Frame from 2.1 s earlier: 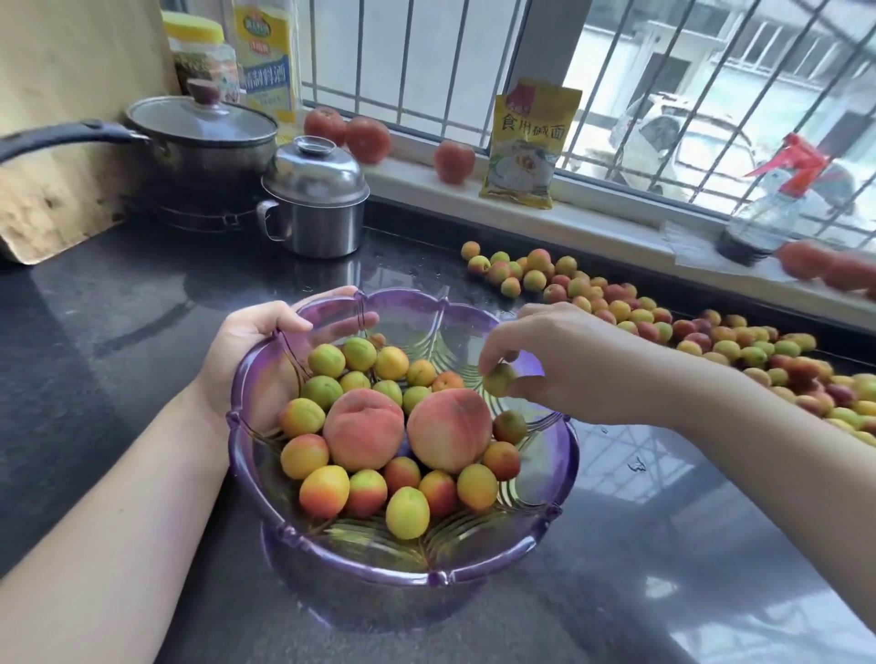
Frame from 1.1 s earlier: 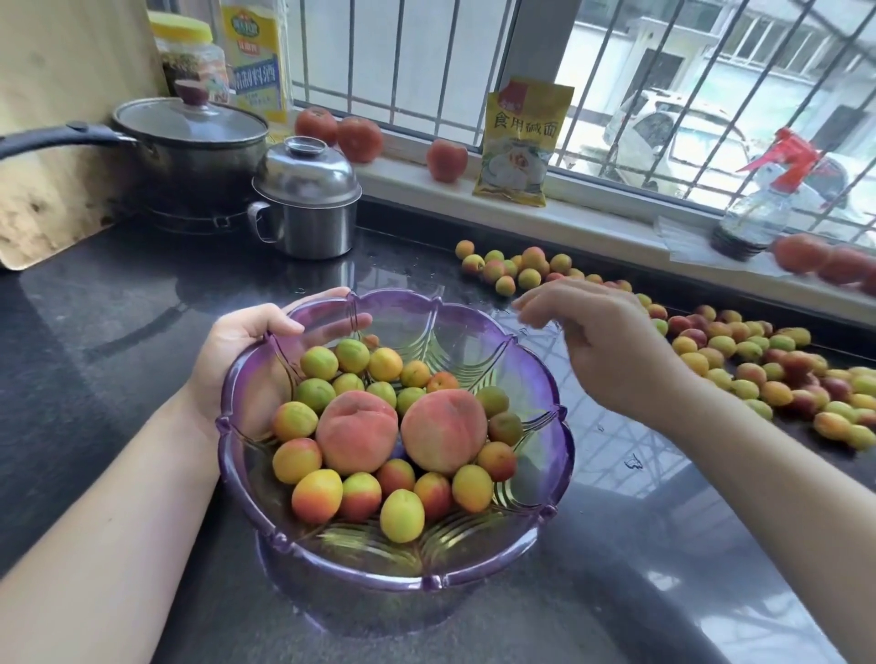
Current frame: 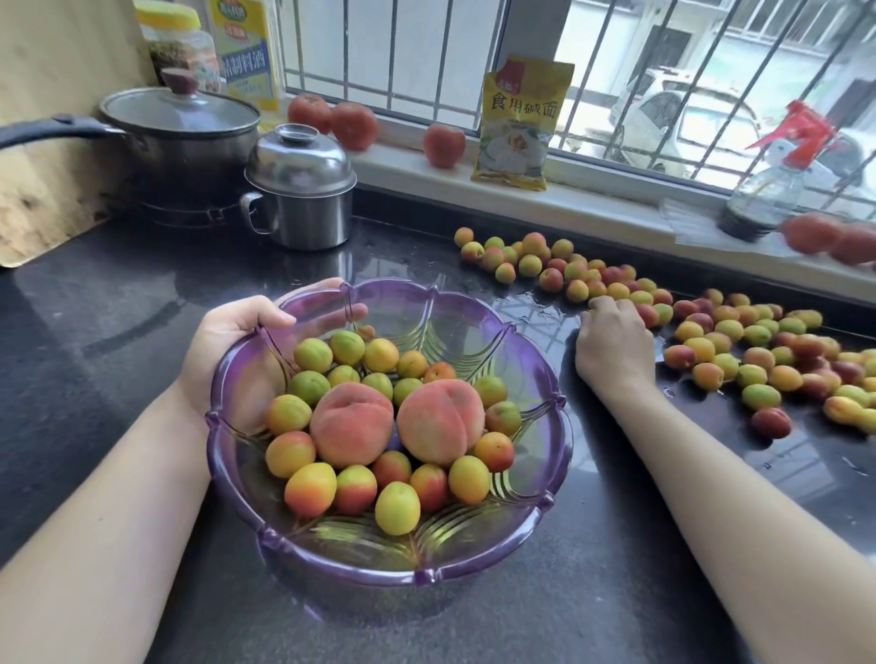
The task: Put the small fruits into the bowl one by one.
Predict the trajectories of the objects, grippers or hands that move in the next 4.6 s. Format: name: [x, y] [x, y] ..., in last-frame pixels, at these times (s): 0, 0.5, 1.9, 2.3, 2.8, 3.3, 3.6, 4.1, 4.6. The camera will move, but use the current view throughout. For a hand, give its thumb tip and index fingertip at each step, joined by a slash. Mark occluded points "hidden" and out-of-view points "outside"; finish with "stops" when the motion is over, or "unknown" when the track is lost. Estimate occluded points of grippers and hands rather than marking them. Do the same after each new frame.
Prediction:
purple glass bowl: [389, 431] [389, 431] [397, 428] [396, 428] [400, 434] [409, 437] [405, 433] stops
small yellow plum: [591, 309] [586, 304] [471, 363] stops
small yellow-green plum: [505, 274] [505, 274] [505, 274] [505, 274] [505, 274] [506, 265] [507, 257] [432, 328] [447, 338]
right hand: [590, 312]/[596, 313] [580, 315]/[579, 293] [487, 356]/[449, 347] [485, 350]/[455, 351] [523, 286]/[516, 271] [509, 264]/[515, 255] [506, 256]/[502, 248] [434, 333]/[414, 317] [443, 344]/[422, 334]

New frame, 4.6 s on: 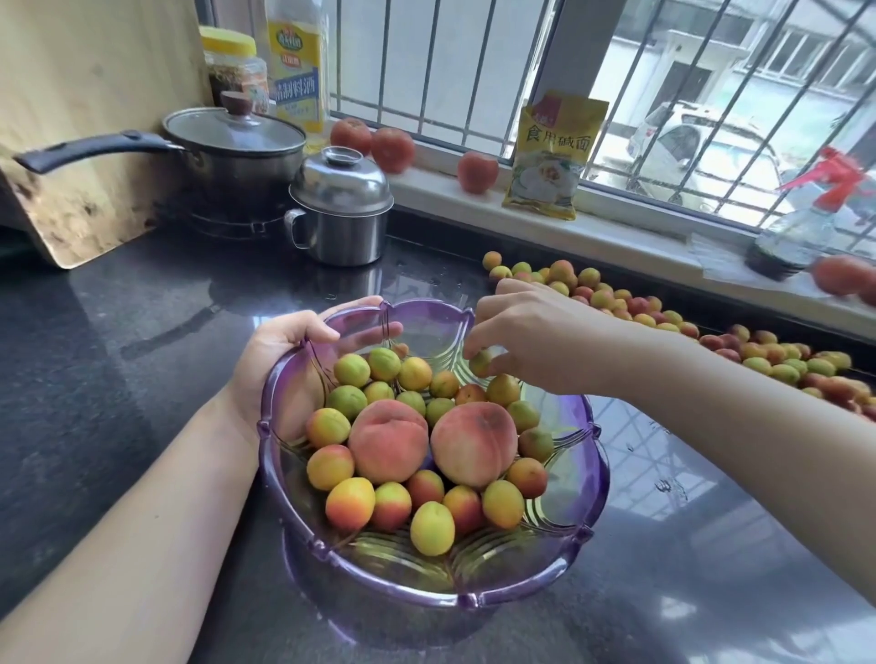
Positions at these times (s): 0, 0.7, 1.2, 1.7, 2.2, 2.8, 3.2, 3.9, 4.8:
purple glass bowl: [433, 450] [431, 450] [436, 458] [440, 462] [435, 456] [438, 454] [437, 454] [442, 467] [440, 459]
small red-green plum: [520, 283] [520, 283] [520, 283] [520, 284] [507, 271] [456, 352] stops
small yellow-red plum: [500, 275] [500, 275] [500, 275] [500, 275] [500, 275] [500, 275] [500, 275] [500, 275] [477, 261]
right hand: [478, 367]/[456, 356] [486, 348]/[468, 364] [549, 300]/[535, 292] [517, 292]/[523, 275] [506, 285]/[491, 254] [484, 338]/[439, 345] [473, 341]/[436, 344] [524, 274]/[509, 267] [474, 260]/[461, 243]

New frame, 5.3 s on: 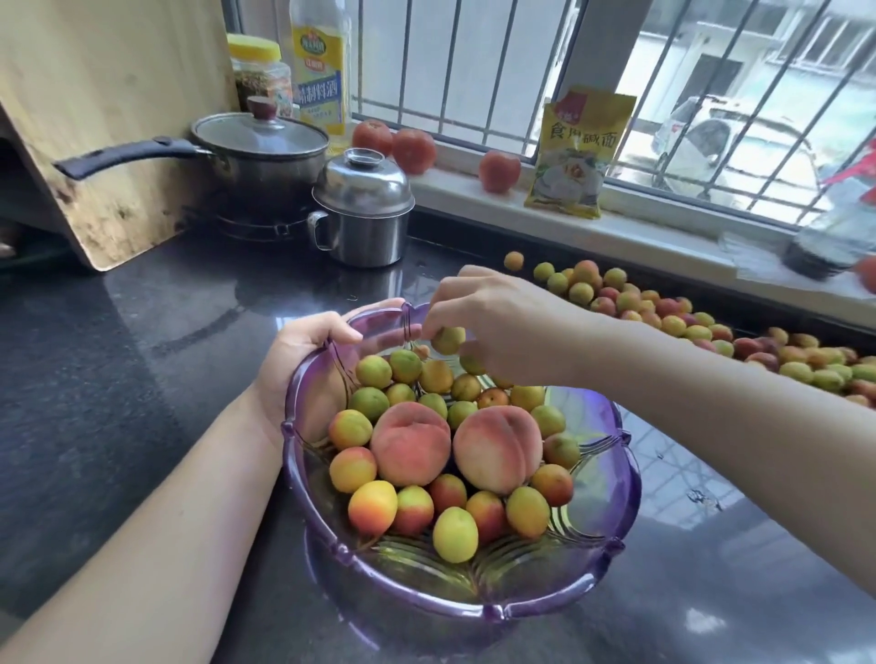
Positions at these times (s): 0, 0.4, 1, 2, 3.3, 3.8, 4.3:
purple glass bowl: [460, 460] [460, 460] [460, 460] [477, 468] [466, 460] [466, 460] [464, 468]
small orange-yellow plum: [513, 261] [513, 261] [513, 261] [515, 253] [411, 329] [413, 333] [436, 349]
right hand: [472, 345]/[427, 336] [463, 347]/[421, 341] [459, 346]/[418, 343] [509, 279]/[501, 250] [400, 335]/[398, 310] [402, 327]/[418, 315] [551, 265]/[544, 262]

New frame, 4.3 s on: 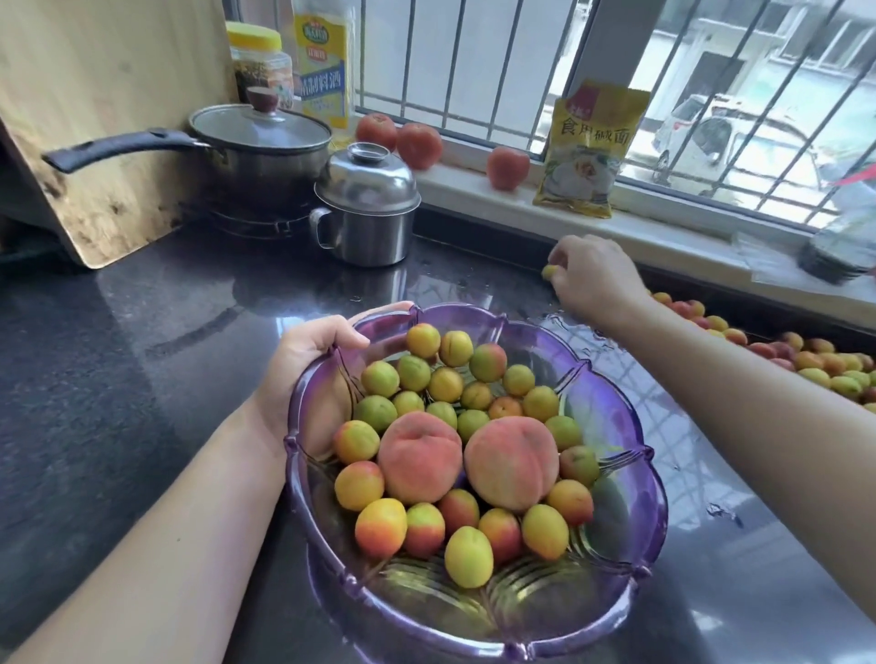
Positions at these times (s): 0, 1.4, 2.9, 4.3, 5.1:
purple glass bowl: [475, 481] [515, 470] [581, 495] [583, 499] [599, 502]
small yellow-green plum: [552, 274] [617, 314] [466, 396] stops
orange blushed plum: [598, 274] [598, 274] [598, 274] [629, 307] [462, 448]
left hand: [368, 341]/[414, 320] [407, 369]/[441, 327] [432, 368]/[476, 354] [439, 358]/[463, 350] [441, 367]/[469, 355]
right hand: [563, 267]/[556, 263] [617, 331]/[608, 294] [535, 380]/[485, 355] [622, 302]/[599, 283] [451, 457]/[429, 420]

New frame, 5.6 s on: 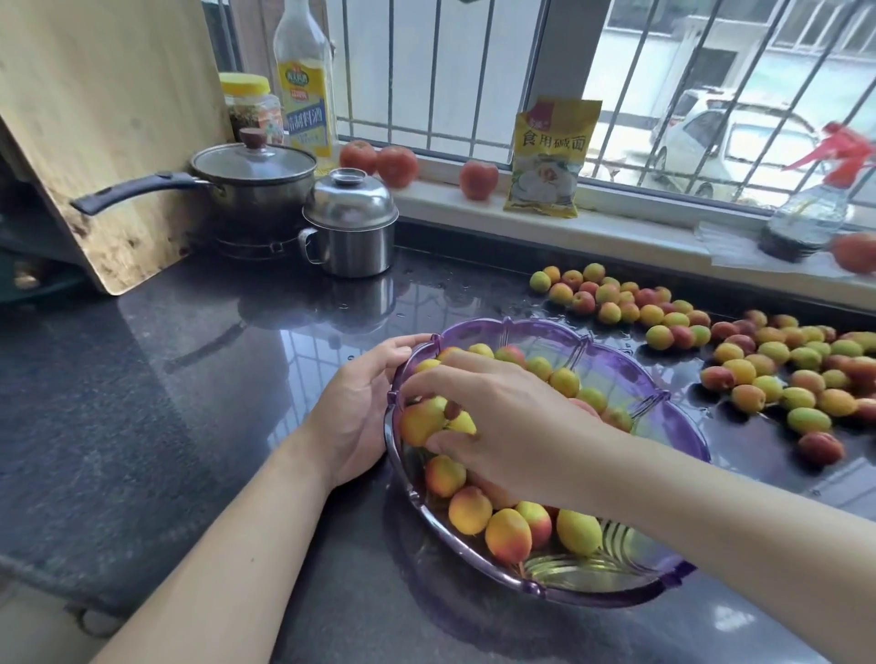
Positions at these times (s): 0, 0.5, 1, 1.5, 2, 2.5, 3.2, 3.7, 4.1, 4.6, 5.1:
small green plum: [539, 282] [539, 282] [538, 283] [545, 334] [431, 462] stops
small yellow plum: [560, 293] [560, 293] [560, 293] [560, 293] [560, 293] [560, 293] [560, 293] [560, 293] [558, 292] [550, 386] [454, 499]
right hand: [423, 434]/[393, 387] [573, 280]/[555, 280] [541, 282]/[540, 267] [553, 352]/[535, 314] [438, 477]/[425, 438] [432, 475]/[426, 443] [437, 477]/[444, 440] [577, 290]/[573, 282] [561, 295]/[551, 282] [542, 395]/[526, 366] [444, 502]/[458, 475]

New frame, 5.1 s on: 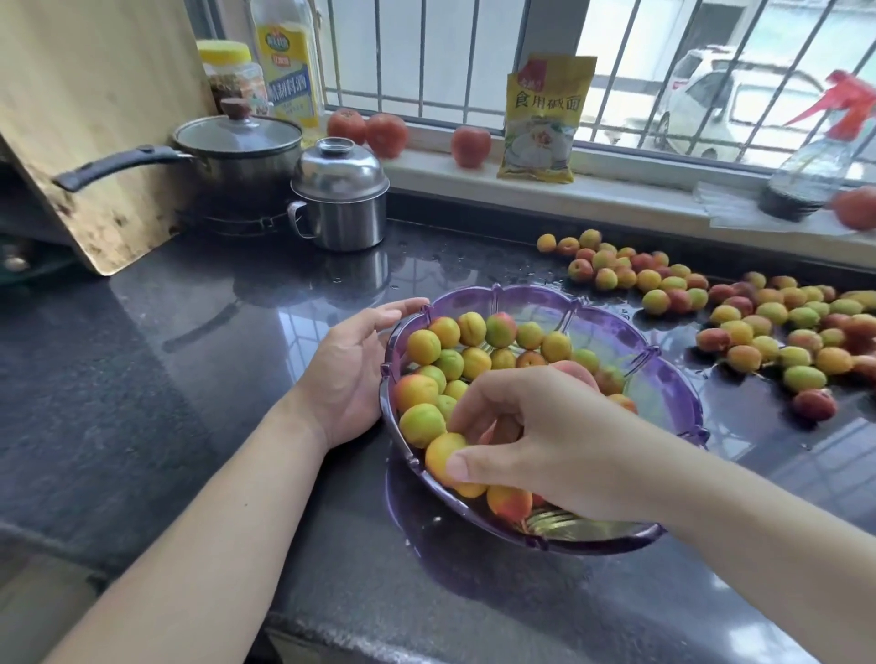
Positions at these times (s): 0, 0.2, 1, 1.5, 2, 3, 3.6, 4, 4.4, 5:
purple glass bowl: [543, 419] [545, 419] [542, 424] [549, 435] [544, 428] [529, 407] [531, 409] [525, 409] [515, 410] [526, 409]
small orange plum: [546, 244] [546, 244] [546, 244] [539, 233] [530, 229] [513, 492] [497, 494] stops
small yellow-green plum: [656, 301] [656, 301] [656, 301] [656, 301] [656, 301] [656, 301] [656, 301] [657, 301] [659, 302] [648, 264]
left hand: [398, 315]/[428, 307] [399, 315]/[428, 309] [402, 318]/[439, 309] [405, 324]/[437, 313] [408, 324]/[440, 310] [399, 320]/[426, 315] [400, 319]/[429, 314] [404, 325]/[428, 316] [405, 326]/[429, 315] [410, 322]/[462, 319]
right hand: [437, 461]/[452, 436] [439, 463]/[453, 437] [584, 266]/[570, 268] [556, 259]/[545, 240] [533, 235]/[534, 223] [504, 498]/[525, 475] [502, 489]/[520, 493] [642, 310]/[634, 322] [658, 323]/[649, 285] [640, 272]/[645, 253]

